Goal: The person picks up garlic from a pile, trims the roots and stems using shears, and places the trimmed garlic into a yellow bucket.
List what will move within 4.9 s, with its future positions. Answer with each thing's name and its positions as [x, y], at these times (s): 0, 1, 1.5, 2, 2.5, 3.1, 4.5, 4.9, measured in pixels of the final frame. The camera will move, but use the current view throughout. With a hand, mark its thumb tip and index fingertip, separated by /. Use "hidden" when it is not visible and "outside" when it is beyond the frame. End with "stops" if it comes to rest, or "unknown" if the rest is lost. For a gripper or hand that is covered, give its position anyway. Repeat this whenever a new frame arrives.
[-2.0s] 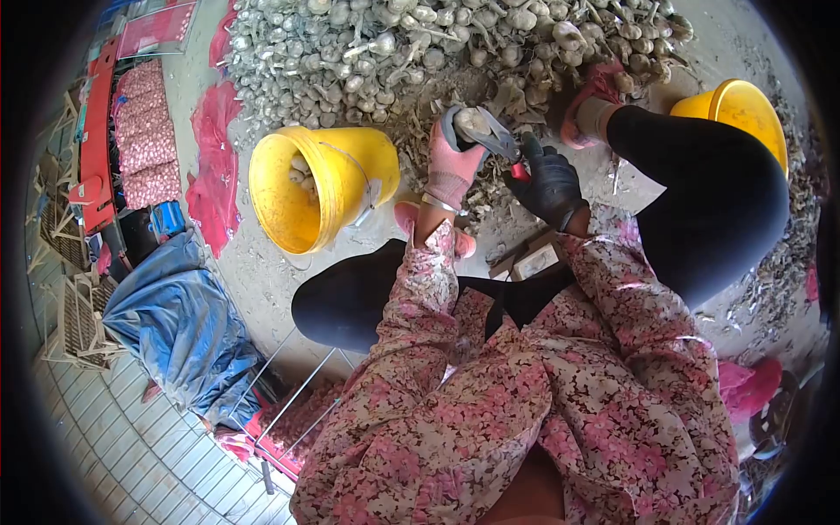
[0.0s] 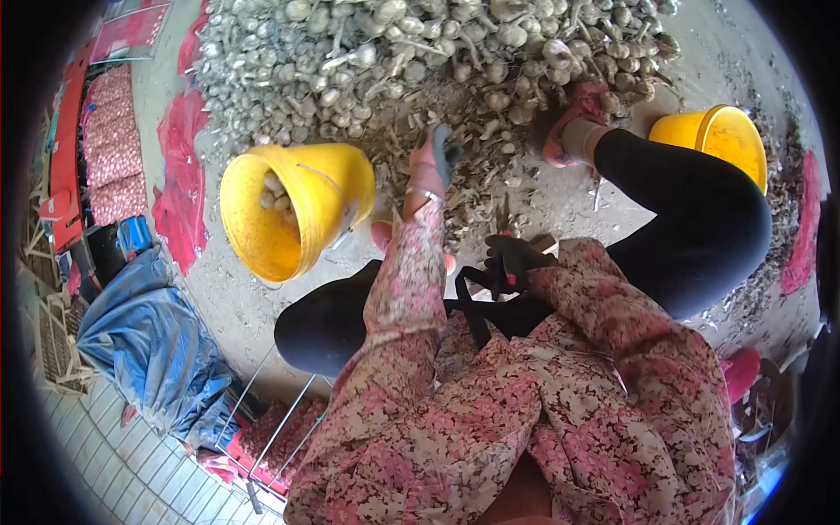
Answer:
red-handled shears: [508, 262] [505, 188] [508, 190] [501, 199] [514, 189] [553, 187] [493, 202] [498, 205]
garlic bulb: hidden [463, 162] [466, 186] [455, 171] [457, 195] [284, 201] hidden hidden
garlic bulb: hidden hidden hidden hidden hidden hidden [432, 172] [464, 183]
left hand: [440, 127]/[445, 128] [488, 183]/[461, 148] [480, 206]/[462, 171] [454, 188]/[462, 174] [470, 227]/[468, 188] [469, 130]/[466, 127] [454, 183]/[422, 154] [487, 203]/[460, 169]
right hand: [486, 242]/[485, 249] [512, 203]/[519, 164] [516, 200]/[520, 193] [488, 219]/[497, 210] [484, 208]/[485, 215] [523, 184]/[519, 188] [493, 220]/[506, 190] [499, 219]/[511, 197]

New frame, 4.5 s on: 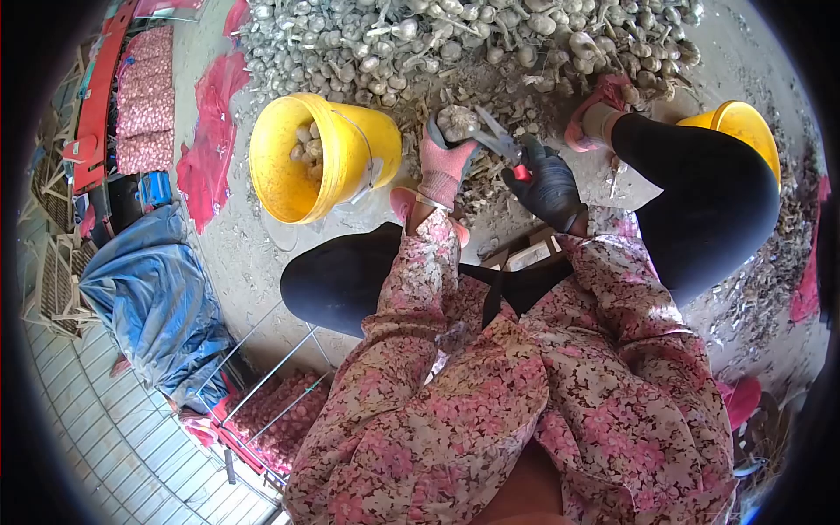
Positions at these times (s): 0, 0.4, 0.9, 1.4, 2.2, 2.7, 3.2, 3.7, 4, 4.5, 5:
red-handled shears: [512, 156] [516, 165] [541, 162] [548, 140] [564, 89] [534, 131] [539, 112] [512, 128] [533, 132] [540, 99] [543, 74]
garlic bulb: [457, 123] [485, 137] [472, 132] hidden hidden hidden hidden hidden hidden hidden hidden
garlic bulb: hidden hidden hidden hidden hidden [485, 102] [443, 101] [473, 115] [487, 126] hidden hidden
left hand: [476, 135]/[449, 108] [506, 159]/[483, 125] [481, 152]/[467, 121] [470, 172]/[477, 165] [502, 107]/[541, 100] [446, 106]/[490, 87] [436, 110]/[447, 94] [494, 129]/[465, 104] [490, 141]/[475, 122] [425, 35]/[417, 23] outside
right hand: [510, 173]/[524, 147] [516, 178]/[529, 159] [536, 173]/[543, 173] [567, 75]/[581, 60] [558, 108]/[558, 89] [536, 154]/[543, 119] [525, 137]/[531, 133] [518, 143]/[521, 102] [538, 141]/[544, 136] [520, 108]/[524, 119] [528, 82]/[539, 78]

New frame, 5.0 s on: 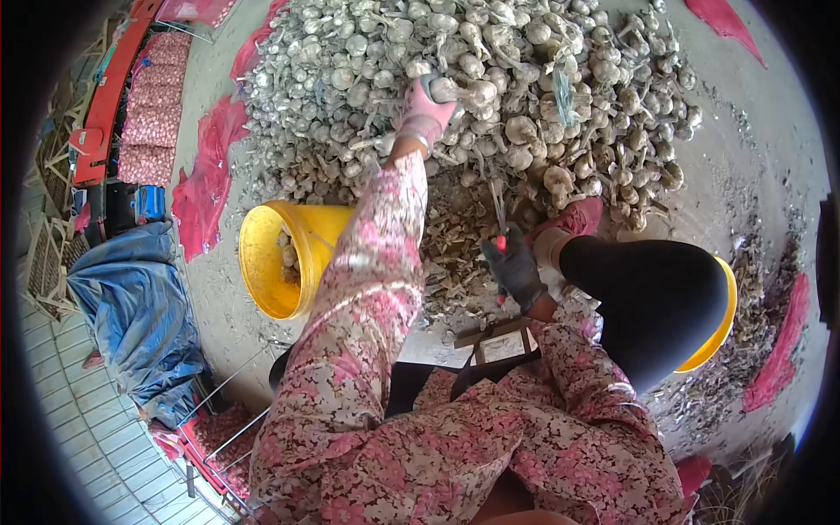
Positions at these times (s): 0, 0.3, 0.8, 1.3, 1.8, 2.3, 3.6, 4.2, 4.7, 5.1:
red-handled shears: [501, 230] [497, 237] [483, 273] [462, 293] [469, 307] [479, 279] [464, 255] [473, 288] [468, 300] [485, 286]
garlic bulb: [444, 91] [466, 202] [406, 251] [430, 276] [430, 298] [328, 293] hidden hidden hidden hidden
garlic bulb: hidden hidden hidden hidden hidden hidden [424, 234] [431, 280] [406, 284] [295, 298]
left hand: [458, 108]/[434, 79] [476, 213]/[458, 189] [411, 258]/[411, 247] [446, 292]/[422, 264] [446, 315]/[424, 285] [342, 301]/[337, 280] [432, 254]/[418, 219] [443, 298]/[426, 267] [391, 292]/[402, 277] [304, 312]/[311, 278]
right hand: [483, 242]/[498, 231] [481, 253]/[493, 243] [468, 290]/[476, 278] [461, 305]/[473, 271] [477, 315]/[480, 300] [474, 287]/[481, 286] [466, 273]/[482, 238] [479, 299]/[484, 281] [454, 321]/[464, 306] [462, 296]/[467, 303]

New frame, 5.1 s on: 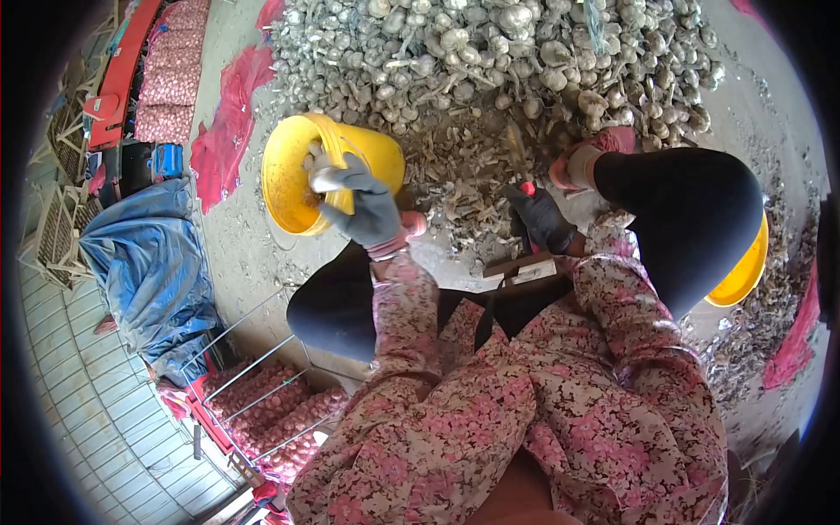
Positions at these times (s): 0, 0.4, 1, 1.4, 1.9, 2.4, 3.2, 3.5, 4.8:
red-handled shears: [526, 182] [526, 159] [505, 157] [501, 183] [503, 199] [534, 186] [519, 153] [510, 163] [519, 180]
garlic bulb: hidden [455, 39] [433, 101] [451, 158] [473, 179] [383, 163] hidden hidden hidden
garlic bulb: hidden hidden hidden hidden hidden hidden [476, 107] [475, 142] [325, 158]
left hand: [332, 192]/[345, 157] [452, 55]/[437, 33] [419, 109]/[429, 101] [468, 171]/[446, 147] [491, 195]/[456, 167] [379, 166]/[389, 151] [470, 114]/[480, 111] [471, 139]/[478, 128] [365, 157]/[368, 144]
right hand: [502, 191]/[506, 202] [506, 166]/[505, 179] [491, 174]/[495, 169] [499, 203]/[516, 158] [507, 213]/[514, 193] [526, 195]/[533, 199] [502, 165]/[506, 174] [492, 175]/[498, 188] [507, 189]/[518, 195]

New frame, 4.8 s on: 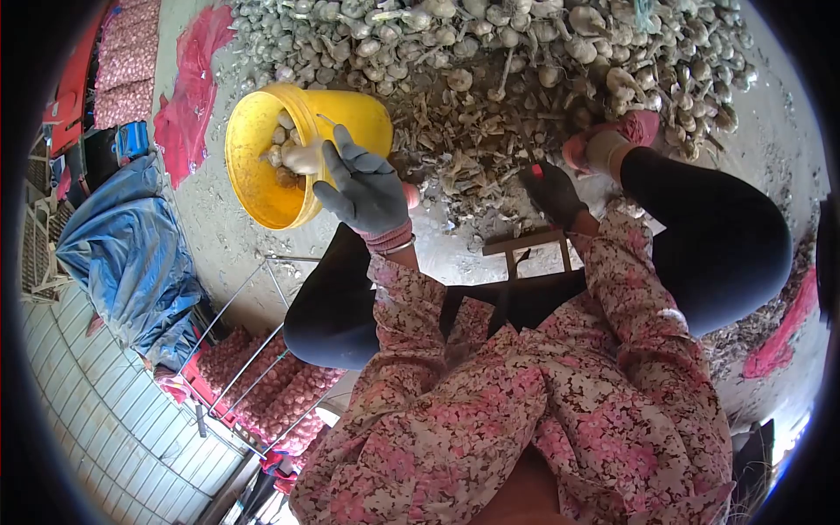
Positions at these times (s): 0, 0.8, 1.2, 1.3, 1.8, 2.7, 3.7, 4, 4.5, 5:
red-handled shears: [534, 163] [531, 142] [532, 166] [549, 173] [521, 187] [533, 180] [558, 159] [527, 196] [520, 193] [563, 142]
garlic bulb: [459, 80] [492, 103] [493, 131] [470, 133] [482, 160] [335, 166] hidden hidden hidden hidden
garlic bulb: hidden hidden hidden hidden hidden hidden [477, 139] [481, 167] [476, 183] [294, 173]
left hand: [355, 154]/[356, 132] [489, 100]/[490, 99] [490, 133]/[508, 140] [482, 139]/[485, 134] [500, 175]/[471, 146] [360, 172]/[362, 152] [474, 139]/[481, 133] [494, 183]/[478, 155] [499, 192]/[474, 174] [312, 175]/[323, 141]
right hand: [521, 174]/[531, 178] [523, 161]/[540, 152] [522, 185]/[528, 176] [529, 188]/[536, 176] [523, 204]/[540, 166] [532, 187]/[544, 185] [533, 188]/[536, 188] [530, 213]/[541, 186] [526, 207]/[533, 188] [558, 153]/[547, 165]

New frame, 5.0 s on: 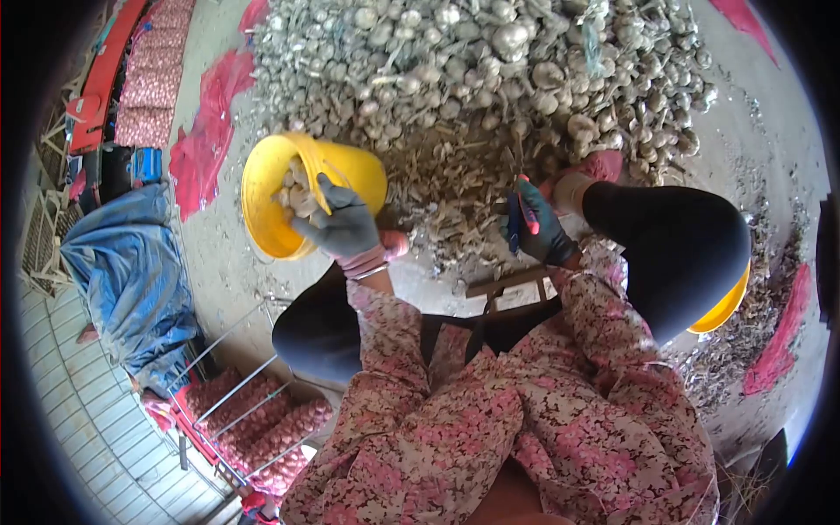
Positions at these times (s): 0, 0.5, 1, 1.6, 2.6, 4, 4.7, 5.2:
red-handled shears: [521, 180] [545, 162] [530, 168] [490, 213] [509, 228] [511, 181] [475, 221] [460, 232]
garlic bulb: hidden [528, 26] [491, 133] [438, 188] [480, 235] hidden hidden hidden
garlic bulb: hidden hidden hidden hidden hidden [470, 153] [434, 199] [428, 205]
left hand: [316, 203]/[327, 178] [521, 24]/[511, 34] [494, 155]/[482, 108] [427, 191]/[442, 181] [495, 255]/[472, 216] [448, 151]/[487, 159] [452, 217]/[419, 191] [445, 216]/[412, 194]
right hand: [517, 189]/[509, 201] [528, 178]/[528, 170] [516, 185]/[524, 171] [482, 233]/[489, 220] [499, 241]/[503, 232] [510, 202]/[518, 189] [480, 237]/[489, 202] [461, 256]/[473, 220]

